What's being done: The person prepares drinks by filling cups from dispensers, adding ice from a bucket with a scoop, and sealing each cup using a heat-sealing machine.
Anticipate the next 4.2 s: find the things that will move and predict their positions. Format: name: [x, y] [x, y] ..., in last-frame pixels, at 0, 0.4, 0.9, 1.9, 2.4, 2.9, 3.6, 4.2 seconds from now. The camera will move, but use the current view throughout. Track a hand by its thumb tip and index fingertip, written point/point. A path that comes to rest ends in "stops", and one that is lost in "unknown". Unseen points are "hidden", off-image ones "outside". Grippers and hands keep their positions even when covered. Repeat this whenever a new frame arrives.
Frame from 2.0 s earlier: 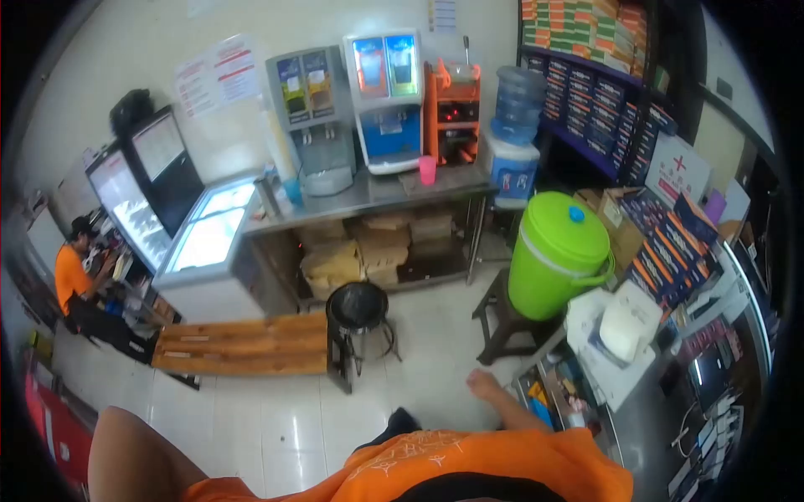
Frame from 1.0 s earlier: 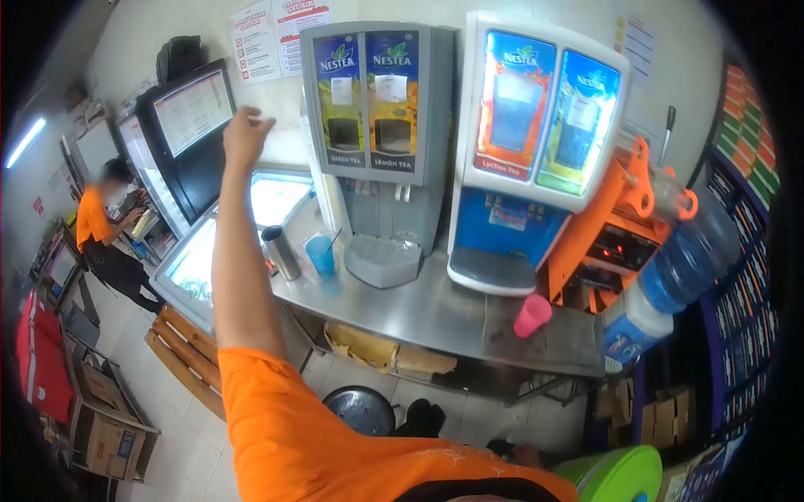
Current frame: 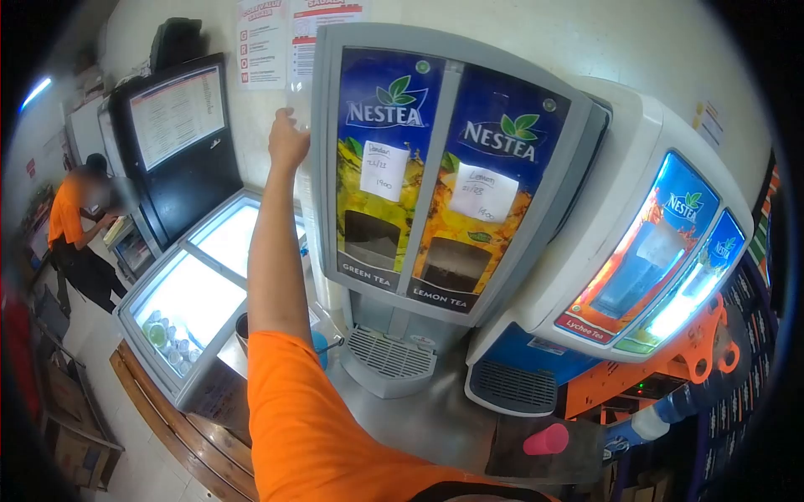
clear plastic cup: [299, 110] [294, 81] [225, 107] [514, 460] [435, 425] [434, 407] stops
clear plastic cup: hidden hidden hidden hidden [540, 465] [468, 489] [477, 450] [468, 429]
clear plastic cup: hidden hidden hidden hidden hidden hidden [416, 467] [375, 398]
left hand: [314, 122]/[289, 112] [315, 98]/[282, 86] [207, 109]/[220, 103] [513, 485]/[500, 434] [449, 441]/[417, 416] outside/[466, 465] [431, 486]/[416, 443] [362, 417]/[354, 375]
right hand: [506, 490]/[506, 487] [509, 494]/[509, 492] [522, 494]/[518, 492] [529, 465]/[516, 473] [570, 465]/[560, 470] [478, 494]/[466, 499] [507, 458]/[502, 459] [468, 447]/[468, 434]

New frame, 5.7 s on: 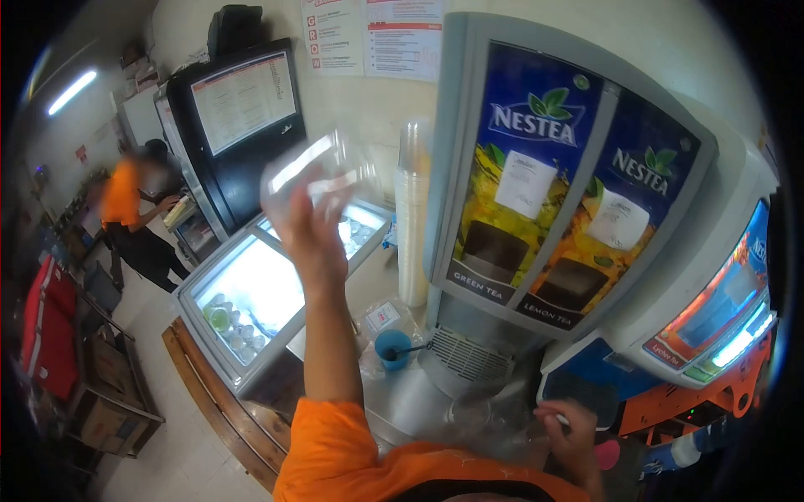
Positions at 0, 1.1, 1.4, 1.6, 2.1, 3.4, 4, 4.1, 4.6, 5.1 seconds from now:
clear plastic cup: [320, 176] outside outside [575, 468] [564, 449] stops
clear plastic cup: [314, 179] outside outside outside outside outside [480, 457] [495, 445] [629, 403] [568, 481]
clear plastic cup: [308, 183] outside outside outside outside outside [468, 460] [466, 455] [347, 105] hidden
left hand: [300, 198]/[284, 169] outside/[570, 498] outside outside/[519, 487] outside/[534, 480] outside/[501, 490] [461, 482]/[466, 438] [469, 475]/[479, 424] [367, 113]/[338, 77] [542, 121]/[516, 71]
right hand: [547, 419]/[546, 403] outside outside [592, 495]/[592, 492] [567, 486]/[570, 474] outside [508, 456]/[500, 462] [525, 447]/[517, 451] [661, 424]/[646, 422] [590, 484]/[584, 490]

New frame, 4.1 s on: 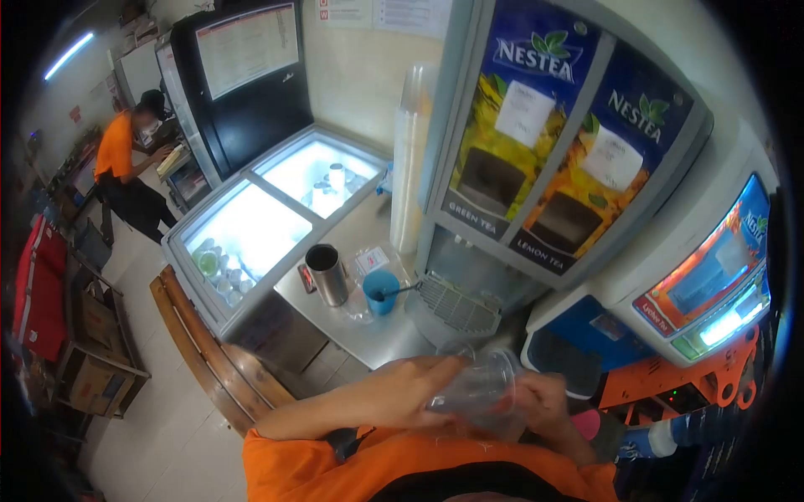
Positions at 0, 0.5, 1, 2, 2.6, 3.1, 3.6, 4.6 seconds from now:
clear plastic cup: [484, 385] [619, 358] [551, 442] [633, 353] stops
clear plastic cup: [455, 393] [358, 39] hidden hidden hidden hidden hidden hidden
left hand: [456, 416]/[469, 360] [376, 47]/[351, 14] [544, 71]/[524, 26] [433, 324]/[431, 283] [518, 414]/[515, 414] [529, 417]/[526, 417] stops
right hand: [515, 390]/[506, 396] [651, 384]/[635, 382] [574, 449]/[567, 455] [621, 351]/[648, 342] stops

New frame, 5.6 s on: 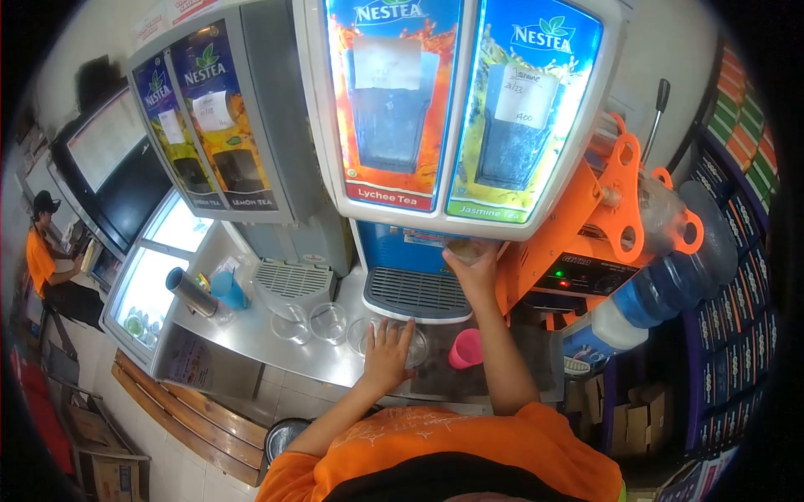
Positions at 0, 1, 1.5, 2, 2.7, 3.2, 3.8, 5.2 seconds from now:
clear plastic cup: [411, 346] [421, 336] [421, 271] [451, 251] [455, 249] [454, 249] [454, 250] [458, 255]
clear plastic cup: [466, 250] [467, 251] [471, 270] [542, 346] [514, 373] [436, 372] [428, 361] [429, 359]
metal sliding tray of the cup sealer: [553, 305] [553, 305] [553, 305] [553, 305] [553, 305] [553, 305] [553, 305] [559, 328]
left hand: [413, 373]/[411, 320] [431, 363]/[399, 298] [438, 295]/[385, 237] [472, 253]/[446, 234] [476, 253]/[452, 237] stops
right hand: [446, 254]/[484, 229] [447, 255]/[481, 232] [450, 280]/[486, 250] [510, 362]/[555, 329] [490, 389]/[525, 358] [421, 388]/[444, 358] [415, 378]/[443, 349] [563, 367]/[552, 358]

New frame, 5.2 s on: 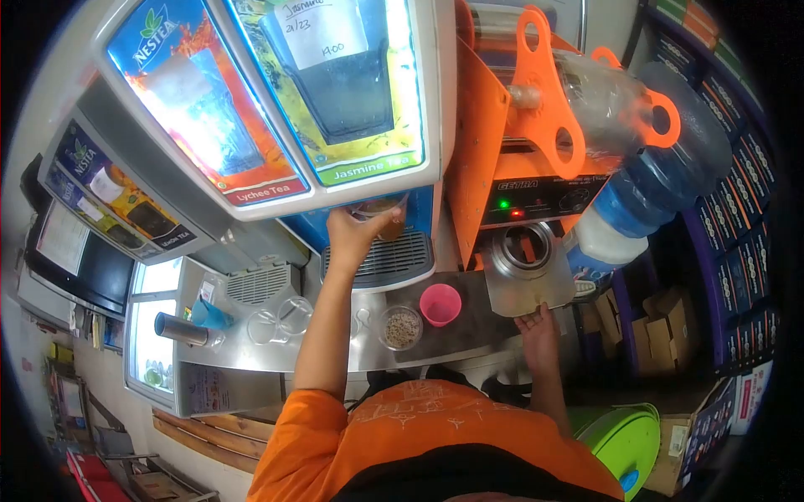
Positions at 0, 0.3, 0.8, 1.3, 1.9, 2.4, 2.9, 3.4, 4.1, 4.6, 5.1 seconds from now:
clear plastic cup: [366, 316] [366, 316] [366, 316] [366, 316] [337, 324] [382, 246] [392, 211] [392, 211] [390, 212] [395, 209] [402, 209]
clear plastic cup: [382, 216] [382, 217] [382, 217] [377, 224] [267, 364] [322, 351] [321, 343] [332, 339] [341, 321] stops
left hand: [397, 213]/[374, 195] [393, 212]/[371, 197] [391, 213]/[365, 188] [393, 227]/[359, 193] [301, 380]/[251, 343] [344, 365]/[310, 338] [343, 366]/[300, 331] [350, 365]/[327, 340] [354, 351]/[333, 329] [318, 354]/[303, 344] [310, 328]/[278, 291]
right hand: [548, 305]/[535, 297] [561, 305]/[538, 295] [548, 319]/[524, 317] [483, 355]/[480, 360] [334, 342]/[317, 300] [356, 276]/[387, 215] [362, 221]/[391, 185] [361, 219]/[395, 185] [362, 217]/[394, 183] [362, 214]/[416, 175] [364, 216]/[418, 174]

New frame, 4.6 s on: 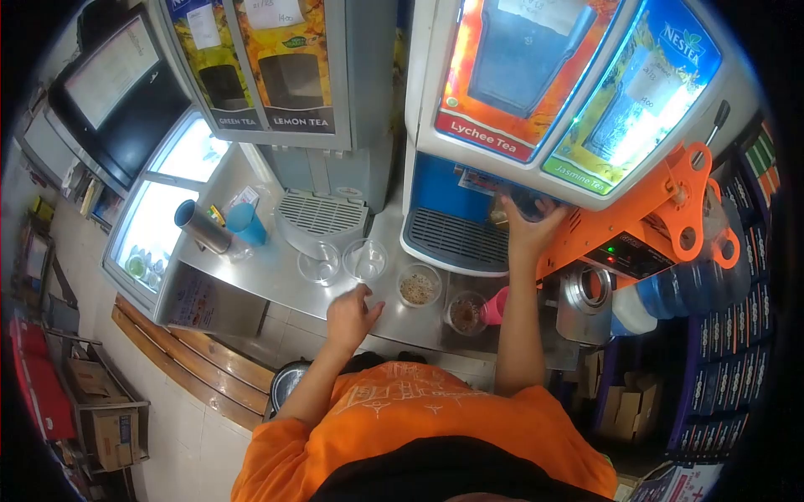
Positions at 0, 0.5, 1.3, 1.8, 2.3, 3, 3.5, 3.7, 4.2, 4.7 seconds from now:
clear plastic cup: [364, 261] [364, 261] [282, 270] [41, 376] hidden hidden [48, 336] [138, 283] [202, 271] [229, 269]
clear plastic cup: [518, 207] [523, 209] [520, 207] [517, 207] [518, 207] [505, 227] [361, 290] [357, 288] [359, 286] [362, 283]
clear plastic cup: [319, 262] [319, 262] [319, 262] [319, 262] [319, 262] [319, 262] [319, 262] [319, 262] [319, 262] [409, 221]
left hand: [382, 313]/[369, 297] [374, 281]/[359, 231] [264, 254]/[270, 197] unknown
right hand: [505, 200]/[564, 193] [504, 201]/[561, 191] [504, 198]/[557, 187] [504, 198]/[558, 186] [505, 198]/[560, 186] [492, 230]/[553, 211] [349, 313]/[388, 264] [346, 307]/[377, 266] [317, 291]/[325, 232] [391, 248]/[451, 189]

